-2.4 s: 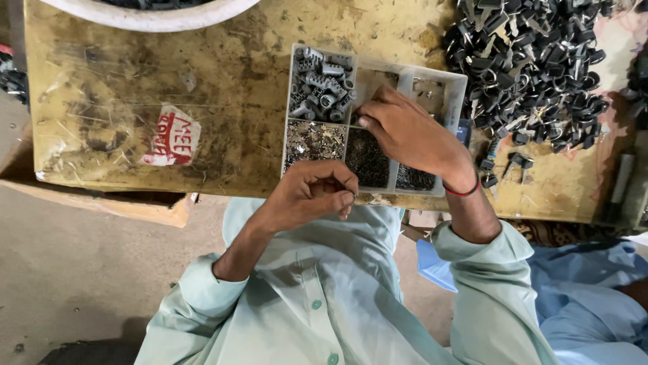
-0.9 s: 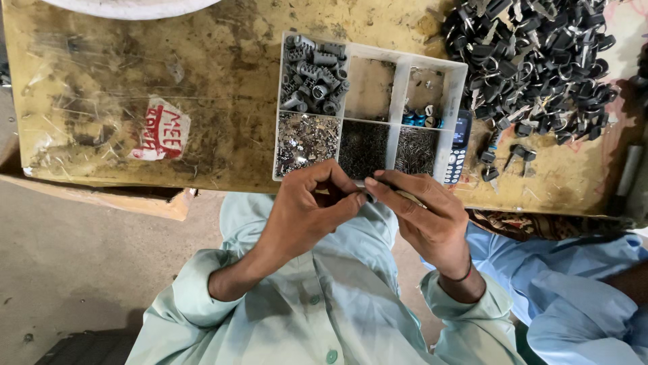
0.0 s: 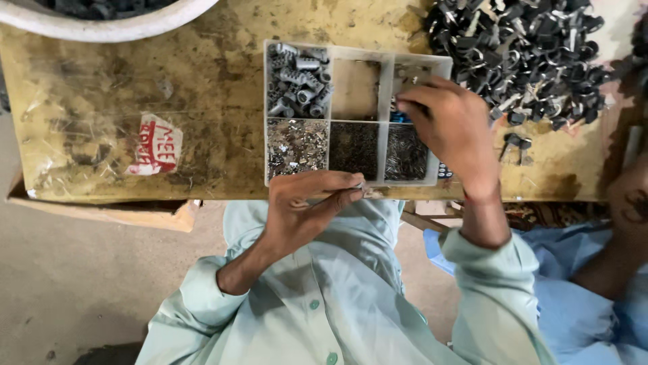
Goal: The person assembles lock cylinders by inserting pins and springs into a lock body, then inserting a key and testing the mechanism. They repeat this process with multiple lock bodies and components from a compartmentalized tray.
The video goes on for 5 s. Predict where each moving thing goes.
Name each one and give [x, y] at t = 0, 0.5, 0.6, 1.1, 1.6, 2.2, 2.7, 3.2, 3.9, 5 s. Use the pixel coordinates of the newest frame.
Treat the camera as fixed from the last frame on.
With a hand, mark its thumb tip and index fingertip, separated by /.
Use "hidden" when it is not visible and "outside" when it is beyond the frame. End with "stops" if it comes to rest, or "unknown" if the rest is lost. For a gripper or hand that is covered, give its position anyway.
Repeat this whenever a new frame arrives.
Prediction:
grey lock cylinder: [362, 187] [365, 184] [367, 185] [365, 191] [368, 192] [371, 193] [365, 196] [361, 202] hidden hidden
blue lock cap: [398, 103] [420, 101] [429, 116] [374, 190] [376, 191] [378, 192] [375, 195] [372, 200] hidden hidden
black keys with blue-capped lock cylinder: [483, 149] [483, 149] [483, 149] [483, 149] [483, 149] [494, 164] [404, 177] [402, 172] hidden hidden
left hand: [354, 194]/[355, 179] [354, 189]/[355, 185] [354, 189]/[358, 184] [346, 208]/[361, 195] [364, 210]/[377, 188] [373, 198]/[381, 180] [366, 203]/[370, 183] [370, 210]/[368, 189] [334, 204]/[338, 199] [314, 164]/[311, 155]
right hand: [409, 110]/[406, 100] [432, 98]/[432, 95] [436, 114]/[426, 110] [383, 192]/[377, 177] [370, 206]/[400, 174] [495, 161]/[509, 147] [386, 196]/[414, 190] [394, 198]/[420, 193] [426, 131]/[477, 72] [351, 165]/[358, 155]

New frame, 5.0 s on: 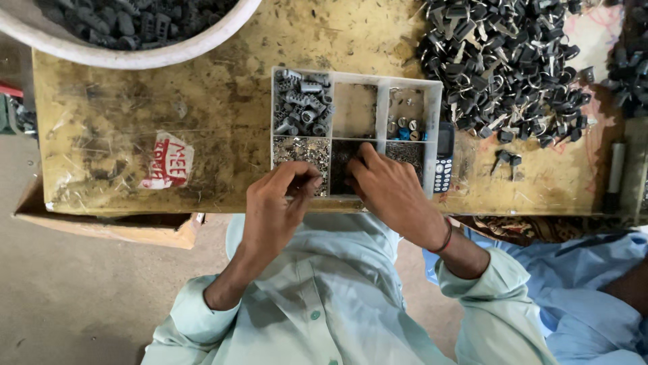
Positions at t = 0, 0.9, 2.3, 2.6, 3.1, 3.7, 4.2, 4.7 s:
small metal lock plate: hidden [363, 178] [362, 197] [361, 200] [367, 203] [371, 209] [369, 206] [364, 208]
left hand: [316, 181]/[312, 172] [355, 181]/[360, 166] [358, 199]/[359, 194] [357, 202]/[356, 196] [361, 203]/[362, 197] [361, 212]/[366, 206] [359, 207]/[364, 202] [360, 212]/[360, 204]
right hand: [350, 182]/[357, 173] [372, 174]/[370, 182] [409, 182]/[413, 175] [408, 171]/[412, 163] [413, 175]/[409, 174] [379, 212]/[382, 206] [375, 212]/[380, 204] [371, 209]/[374, 203]

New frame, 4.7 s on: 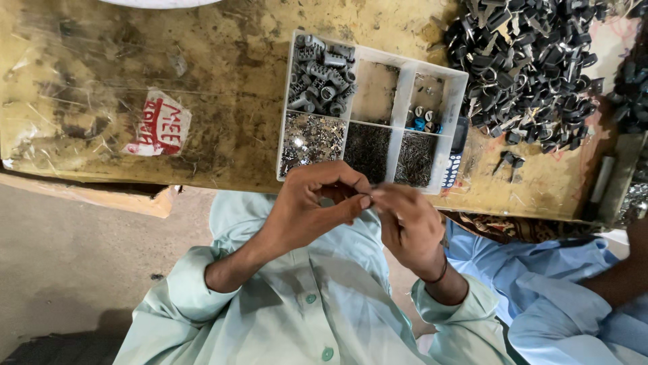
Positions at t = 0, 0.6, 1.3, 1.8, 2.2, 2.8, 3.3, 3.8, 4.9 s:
grey lock cylinder: hidden [350, 92] [375, 189] [369, 193] [367, 192] [364, 190] [370, 201] [375, 206] [378, 202]
left hand: [365, 200]/[366, 192] [358, 198]/[364, 194] [363, 196]/[359, 193] [362, 201]/[353, 200] [358, 190]/[353, 190] [364, 199]/[354, 187] [359, 205]/[363, 190] [375, 214]/[378, 197] [366, 204]/[378, 195]
right hand: [375, 197]/[380, 192] [354, 96]/[371, 80] [381, 190]/[376, 173] [393, 210]/[372, 183] [382, 199]/[373, 180] [375, 200]/[376, 183] [418, 104]/[428, 97] [414, 113]/[420, 103] [413, 89]/[418, 73]

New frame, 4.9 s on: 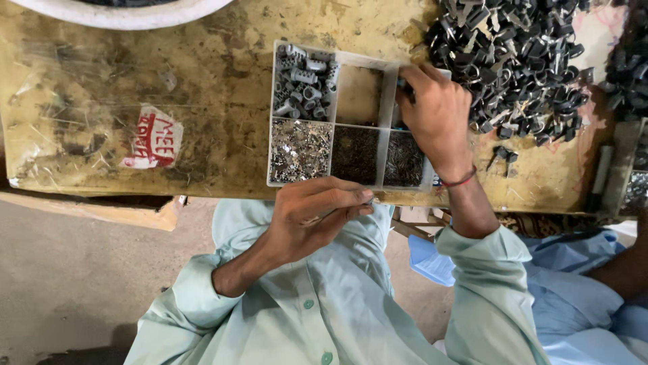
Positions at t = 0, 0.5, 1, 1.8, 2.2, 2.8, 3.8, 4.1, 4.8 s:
grey lock cylinder: [369, 203] [367, 202] [365, 207] [375, 268] [371, 227] [369, 233] [366, 239] [366, 245] [340, 236]
blue lock cap: hidden [376, 206] [372, 204] [385, 155] [377, 219] [384, 216] [382, 228] [378, 234] [391, 180]
left hand: [358, 205]/[368, 196] [360, 207]/[360, 192] [364, 223]/[362, 207] [365, 267]/[367, 249] [358, 234]/[361, 216] [356, 235]/[360, 220] [350, 237]/[361, 227] [351, 243]/[359, 232] [322, 231]/[334, 221]
right hand: [401, 91]/[405, 75] [386, 208]/[380, 197] [388, 195]/[393, 187] [383, 157]/[390, 147] [381, 223]/[394, 209] [393, 216]/[406, 204] [392, 229]/[398, 217] [383, 234]/[394, 221] [399, 181]/[398, 166]

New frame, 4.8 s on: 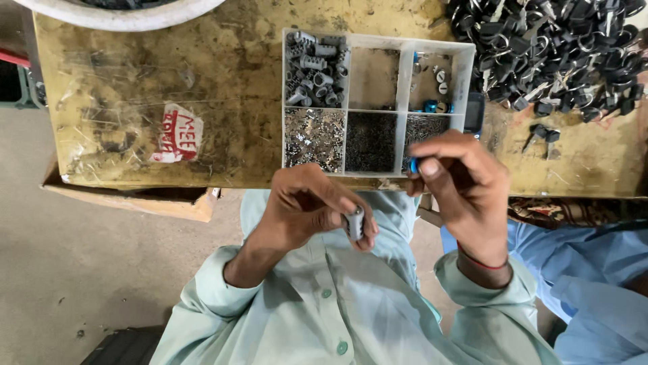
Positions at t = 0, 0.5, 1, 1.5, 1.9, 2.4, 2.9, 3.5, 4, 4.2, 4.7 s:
grey lock cylinder: [355, 224] [388, 200] [386, 204] [386, 206] [386, 206] [382, 204] [384, 202] [392, 194] [399, 188] [399, 191] [386, 183]
blue lock cap: [413, 165] [403, 200] [394, 206] [392, 229] [394, 209] [390, 205] [390, 202] [399, 217] [402, 177] [403, 183] [390, 175]
pair of black-headed keys: [543, 136] [543, 136] [543, 136] [543, 136] [549, 136] [526, 143] [437, 200] [424, 180] [413, 163] [412, 167] [395, 159]
left hand: [337, 219]/[349, 208] [358, 216]/[376, 205] [373, 224]/[375, 214] [389, 235]/[398, 209] [391, 215]/[393, 191] [386, 209]/[388, 187] [386, 208]/[391, 188] [374, 224]/[400, 205] [389, 196]/[387, 167] [393, 199]/[387, 168] [387, 189]/[381, 167]
right hand: [422, 167]/[420, 150] [407, 213]/[404, 187] [405, 208]/[400, 192] [394, 232]/[395, 194] [541, 140]/[566, 127] [528, 143]/[536, 137] [433, 201]/[427, 183] [430, 226]/[400, 182] [386, 206]/[406, 186] [391, 198]/[423, 177] [398, 183]/[407, 169]

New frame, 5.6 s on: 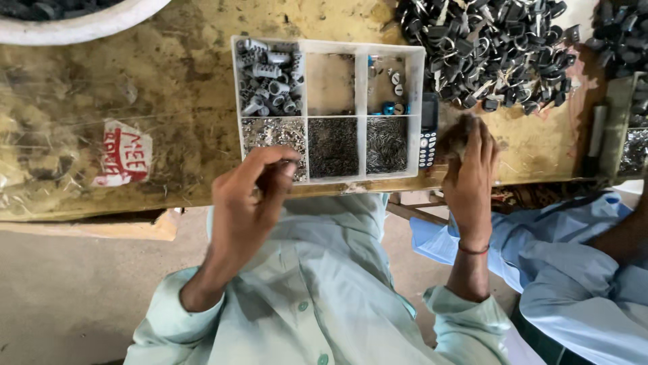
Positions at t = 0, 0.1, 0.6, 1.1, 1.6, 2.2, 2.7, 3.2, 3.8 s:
small metal lock plate: hidden hidden hidden [306, 167] [341, 170] [341, 170] [342, 169] [330, 166] [337, 171]
left hand: [291, 169]/[291, 153] [285, 168]/[282, 155] [279, 168]/[269, 165] [299, 169]/[297, 161] [331, 174]/[332, 160] [330, 173]/[333, 162] [330, 172]/[334, 158] [322, 168]/[321, 157] [328, 174]/[330, 167]
right hand: [464, 152]/[484, 119] [477, 153]/[496, 124] [330, 164]/[331, 151] [345, 164]/[347, 156] [349, 171]/[349, 167] [352, 167]/[346, 165] [352, 166]/[347, 166] [355, 157]/[354, 147] [359, 163]/[357, 156]

